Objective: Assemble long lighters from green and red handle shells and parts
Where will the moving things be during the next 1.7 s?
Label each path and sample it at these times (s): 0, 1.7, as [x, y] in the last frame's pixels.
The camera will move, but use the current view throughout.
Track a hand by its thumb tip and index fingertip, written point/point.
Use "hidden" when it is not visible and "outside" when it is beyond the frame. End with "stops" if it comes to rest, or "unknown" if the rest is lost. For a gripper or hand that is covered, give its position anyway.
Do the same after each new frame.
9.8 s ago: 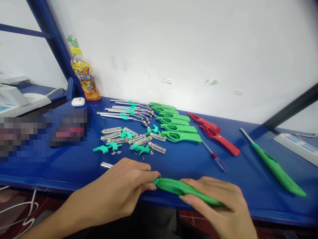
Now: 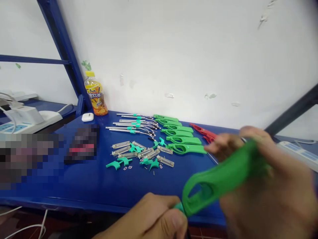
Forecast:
green long lighter: [211, 186] [152, 193]
left hand: [192, 210]/outside [143, 166]/[146, 172]

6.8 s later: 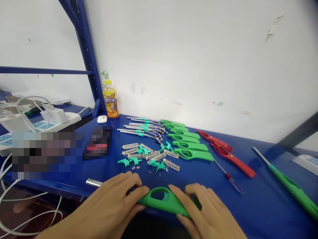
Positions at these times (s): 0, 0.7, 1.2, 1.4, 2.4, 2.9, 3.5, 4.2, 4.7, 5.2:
green long lighter: [160, 200] [160, 198] [159, 199] [160, 191] [172, 182] [172, 182] [172, 182] [172, 182] [172, 182] [164, 176]
small screwdriver with clear red handle: [228, 177] [228, 177] [228, 177] [228, 177] [231, 173] [224, 171] [205, 166] [204, 164] [205, 165] [214, 175]
tiny metal screw: hidden hidden hidden hidden [168, 163] [168, 162] [168, 164] [170, 168] [178, 171] [201, 189]
left hand: [137, 199]/[152, 194] [144, 173]/[148, 172] [145, 171]/[147, 174] [145, 160]/[147, 166] [164, 164]/[170, 162] [163, 164]/[169, 167] [165, 164]/[172, 164] [167, 167]/[173, 171] [169, 170]/[180, 161] [189, 189]/[201, 187]
right hand: [181, 209]/[171, 188] [245, 177]/[237, 169] [183, 208]/[173, 198] [180, 201]/[173, 191] [231, 175]/[235, 174] unknown

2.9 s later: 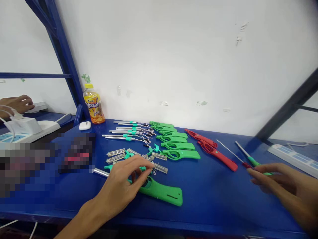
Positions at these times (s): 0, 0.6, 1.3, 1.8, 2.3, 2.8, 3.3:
green long lighter: [151, 188] [151, 188] [151, 188] [151, 188] [147, 183] [147, 187] [138, 192]
small screwdriver with clear red handle: [208, 168] [185, 167] [184, 165] [184, 166] [193, 176] [195, 177] [187, 175]
tiny metal screw: [153, 167] [154, 169] [155, 172] [161, 175] [184, 190] hidden hidden
left hand: [148, 169]/[154, 171] [150, 169]/[157, 167] [152, 172]/[159, 175] [155, 175]/[164, 164] [176, 191]/[187, 188] [180, 193]/[187, 191] [166, 198]/[178, 192]

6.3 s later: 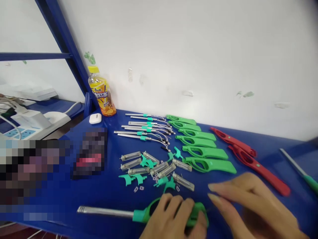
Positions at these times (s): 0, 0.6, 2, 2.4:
green long lighter: [157, 212] [162, 213] [169, 210] [165, 211]
small screwdriver with clear red handle: [219, 202] [244, 216] [237, 217] [254, 224]
left hand: [194, 214]/[199, 216] [201, 238]/[216, 233] outside/[220, 235] [201, 234]/[218, 228]
right hand: [212, 192]/[211, 190] [238, 189]/[240, 173] [242, 199]/[236, 175] [249, 203]/[252, 184]

